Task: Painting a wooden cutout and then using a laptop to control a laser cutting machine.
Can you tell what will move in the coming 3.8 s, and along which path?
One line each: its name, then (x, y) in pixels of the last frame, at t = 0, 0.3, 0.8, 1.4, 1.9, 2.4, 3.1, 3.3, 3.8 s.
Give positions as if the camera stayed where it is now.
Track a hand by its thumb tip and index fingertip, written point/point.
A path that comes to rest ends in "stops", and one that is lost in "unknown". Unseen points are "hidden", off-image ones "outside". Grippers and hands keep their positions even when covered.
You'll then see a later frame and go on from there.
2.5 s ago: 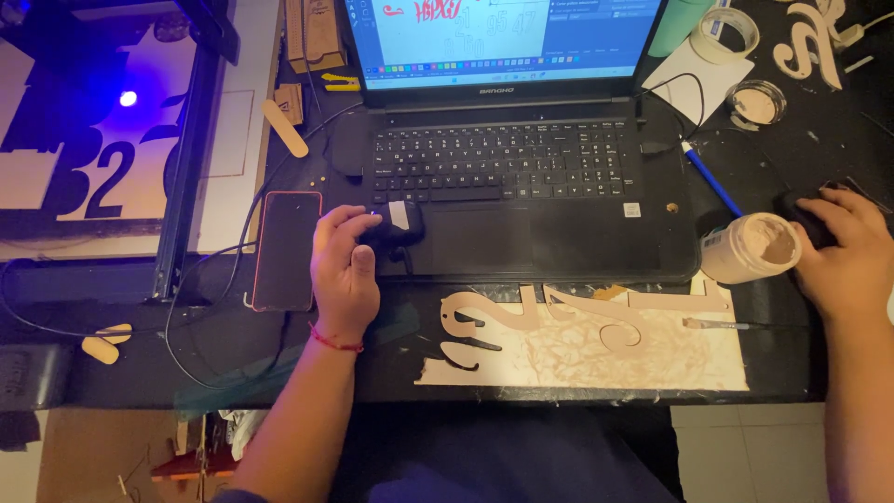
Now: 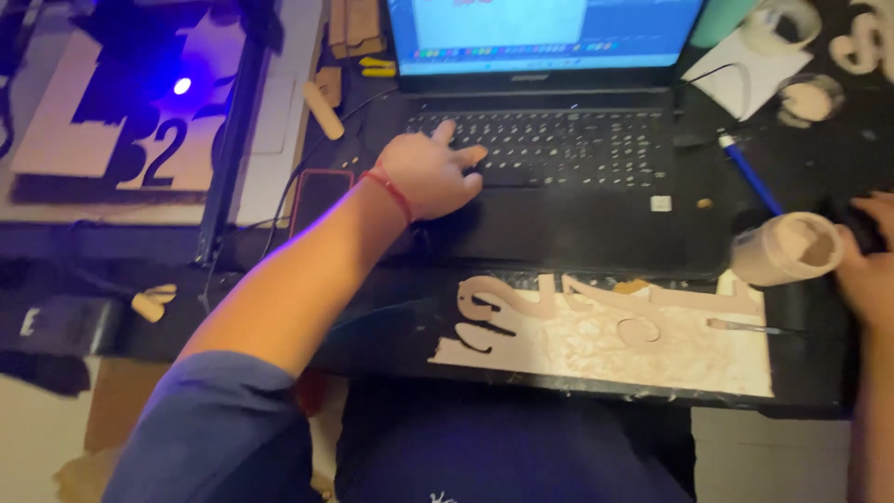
left hand: (477, 174)/(484, 153) (476, 180)/(483, 154) (446, 214)/(418, 154) (434, 316)/(423, 265) stops

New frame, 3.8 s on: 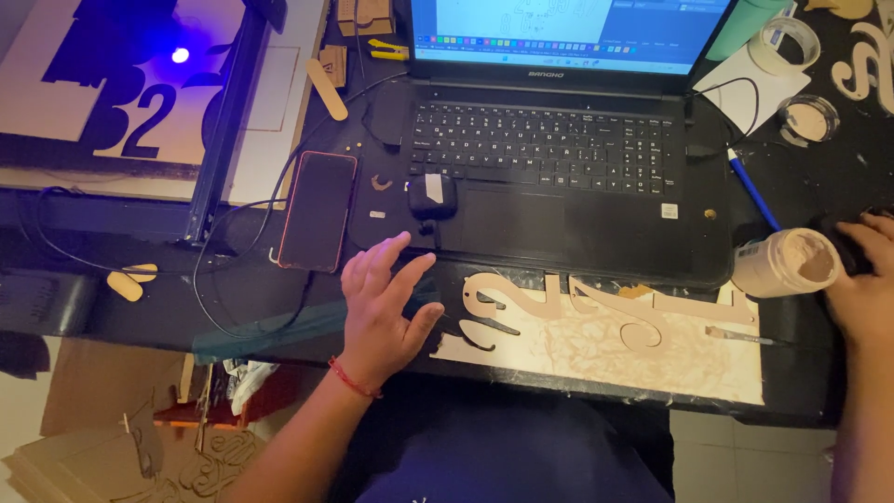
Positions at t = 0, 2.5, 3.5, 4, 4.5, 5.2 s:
left hand: (440, 306)/(432, 261) (493, 185)/(497, 156) (458, 340)/(452, 297) (455, 334)/(450, 296) (455, 328)/(452, 296) (451, 323)/(452, 296)

